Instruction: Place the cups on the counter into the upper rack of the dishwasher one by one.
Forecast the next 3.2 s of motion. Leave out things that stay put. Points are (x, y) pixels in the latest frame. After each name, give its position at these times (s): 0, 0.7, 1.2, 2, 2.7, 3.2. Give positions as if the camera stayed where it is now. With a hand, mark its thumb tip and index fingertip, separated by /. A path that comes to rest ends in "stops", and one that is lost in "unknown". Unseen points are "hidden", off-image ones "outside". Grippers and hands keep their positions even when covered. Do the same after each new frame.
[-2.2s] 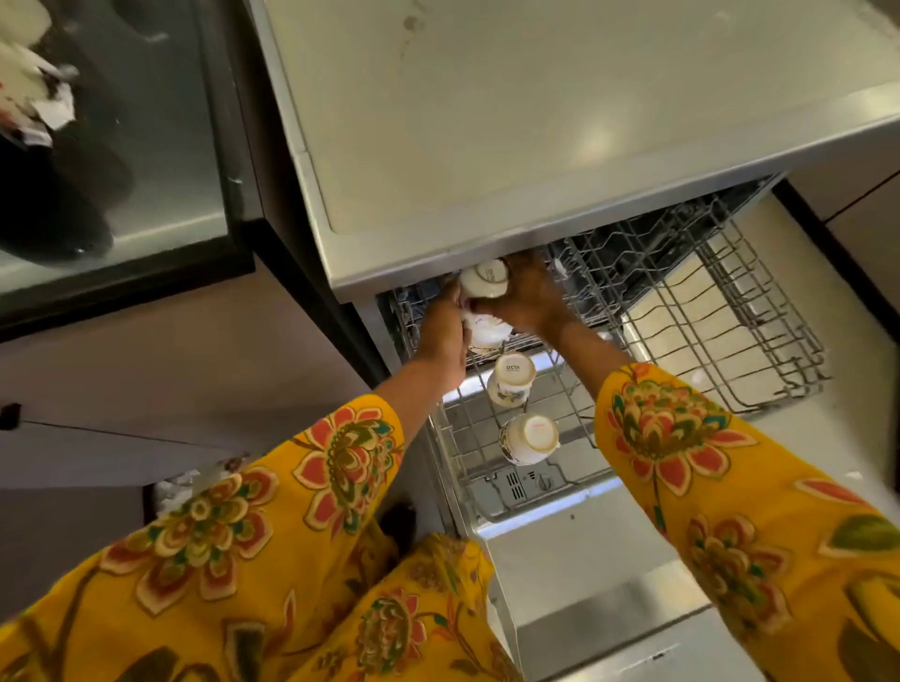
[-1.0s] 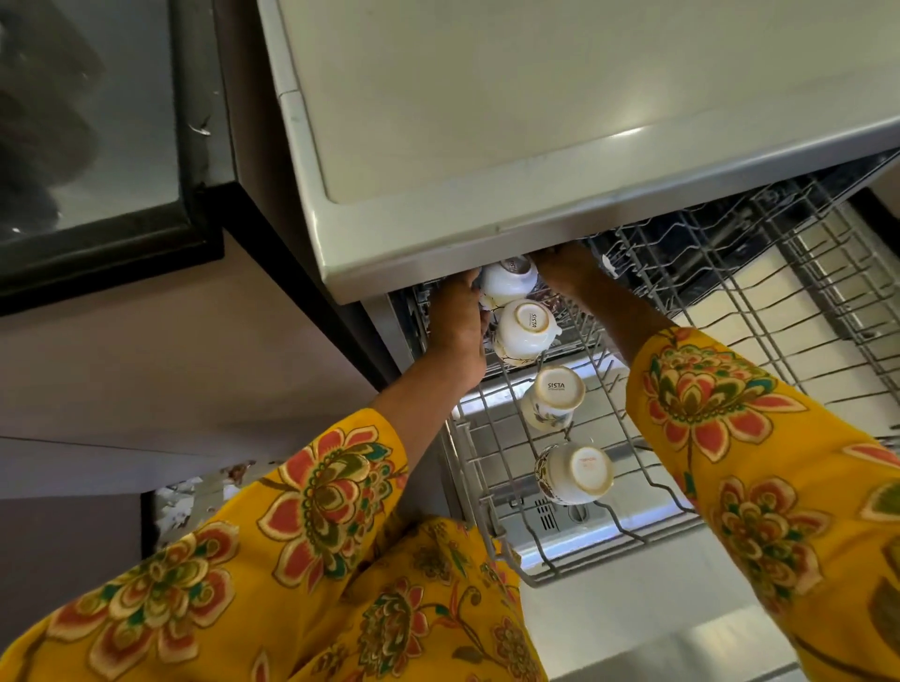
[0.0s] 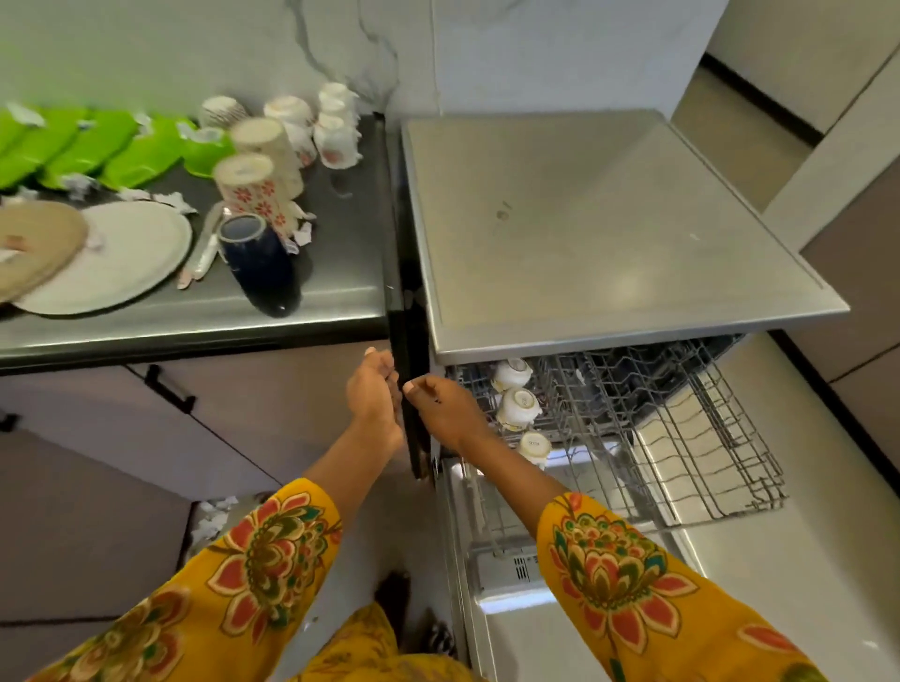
white teacup with red flower print: (337, 143) (337, 143) (337, 143) (334, 140) (361, 180) (437, 284)
left hand: (381, 352)/(403, 358) (307, 238)/(336, 240) (304, 165)/(329, 175) (310, 134)/(319, 128) (320, 168)/(347, 171) (390, 275)/(417, 278)
right hand: (405, 384)/(403, 396) (356, 243)/(355, 257) (339, 170)/(342, 181) (315, 147)/(336, 121) (340, 187)/(369, 152) (415, 293)/(446, 253)

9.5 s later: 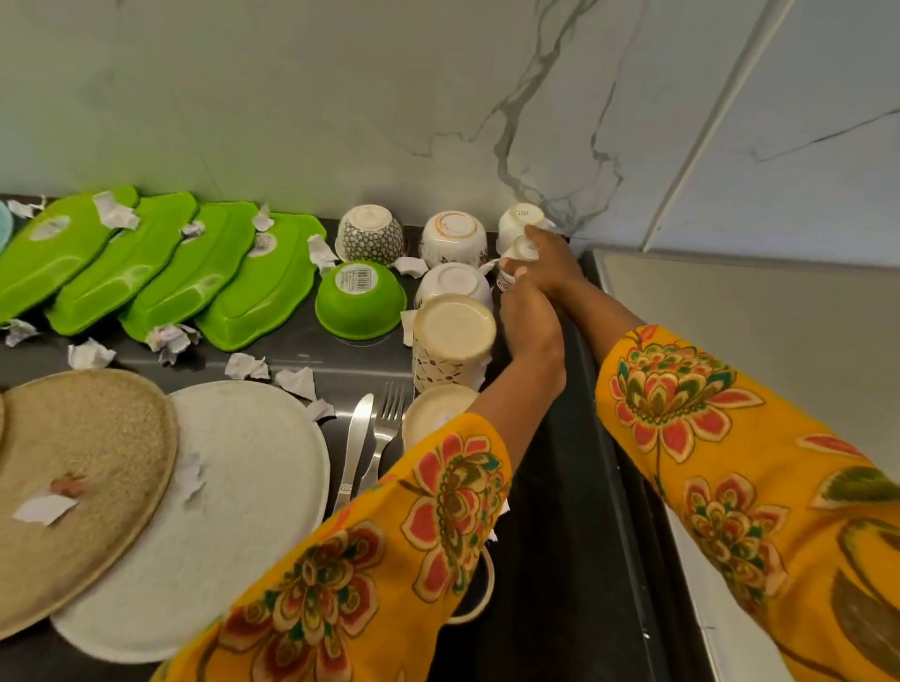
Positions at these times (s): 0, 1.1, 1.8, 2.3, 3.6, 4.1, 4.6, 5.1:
white teacup with dark patterned band: (519, 259) (689, 522) outside outside outside outside outside outside
left hand: (528, 279)/(536, 281) (654, 490)/(696, 497) outside outside outside outside outside outside
right hand: (501, 261)/(527, 227) (664, 524)/(693, 451) outside outside outside outside outside outside

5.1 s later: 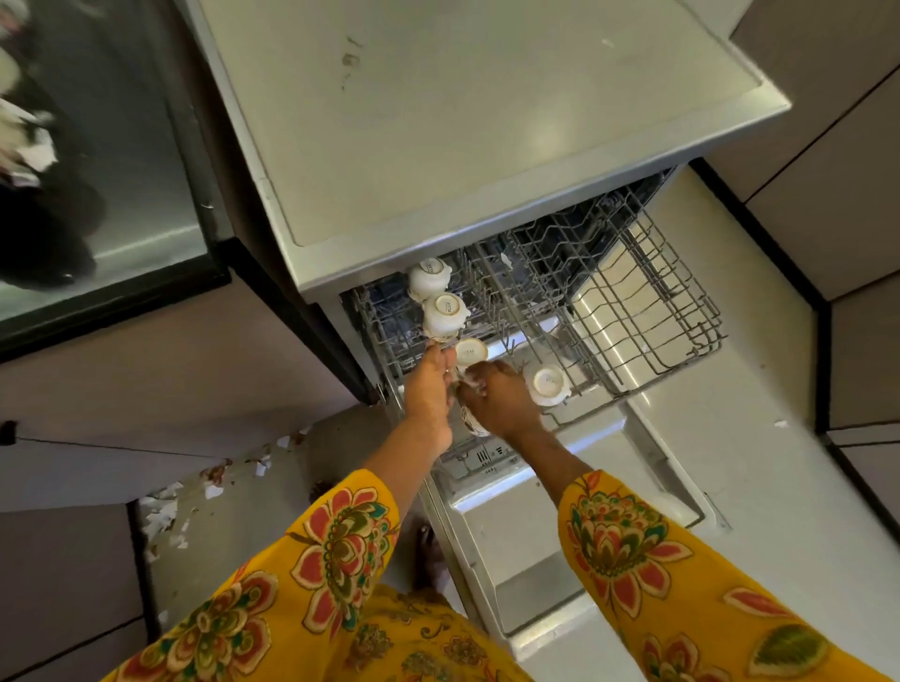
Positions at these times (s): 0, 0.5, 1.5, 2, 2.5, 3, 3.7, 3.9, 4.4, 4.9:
white teacup with pink flower print: outside outside outside outside outside outside outside outside (94, 14) (327, 110)
left hand: (438, 345)/(462, 348) (210, 336)/(268, 331) outside outside outside outside outside outside outside (178, 27)/(296, 84)
right hand: (457, 385)/(468, 373) (256, 369)/(267, 378) outside outside outside outside outside outside outside (292, 75)/(343, 69)

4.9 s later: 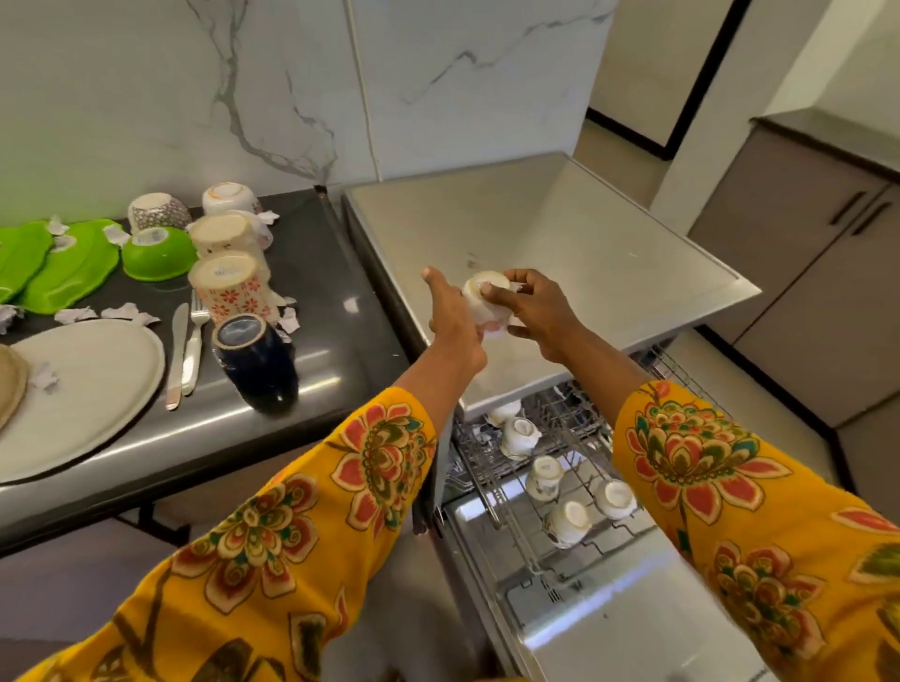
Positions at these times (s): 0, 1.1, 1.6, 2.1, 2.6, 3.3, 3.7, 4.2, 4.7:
white teacup with pink flower print: (488, 300) (609, 427) (588, 452) (585, 464) stops
left hand: (436, 268)/(478, 289) (580, 395)/(606, 417) (557, 427)/(574, 449) (547, 432)/(571, 449) (550, 432)/(571, 449) (542, 437)/(564, 454) (534, 435)/(558, 446) (421, 442)/(455, 445) (269, 407)/(318, 400)
right hand: (482, 286)/(499, 279) (602, 442)/(606, 408) (586, 471)/(583, 439) (587, 487)/(581, 449) (584, 451)/(591, 446) (600, 454)/(603, 458) (598, 453)/(598, 465) (467, 465)/(467, 485) (333, 403)/(319, 425)

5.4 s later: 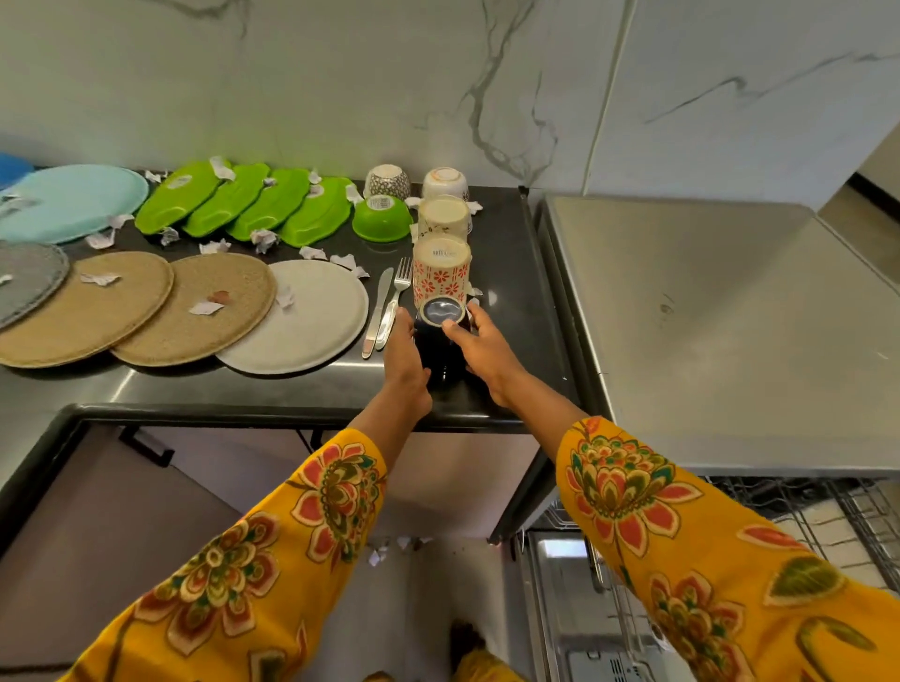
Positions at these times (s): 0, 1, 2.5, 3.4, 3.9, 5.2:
dark blue mug: (442, 333) (542, 395) (754, 542) (720, 510) (714, 518) (734, 523)
left hand: (408, 312)/(425, 316) (521, 393)/(517, 381) (744, 527)/(759, 532) (708, 482)/(707, 495) (706, 487)/(700, 509) (599, 479)/(611, 493)
right hand: (444, 323)/(456, 299) (532, 411)/(562, 380) (741, 562)/(764, 521) (706, 528)/(721, 497) (703, 541)/(710, 502) (640, 519)/(625, 514)

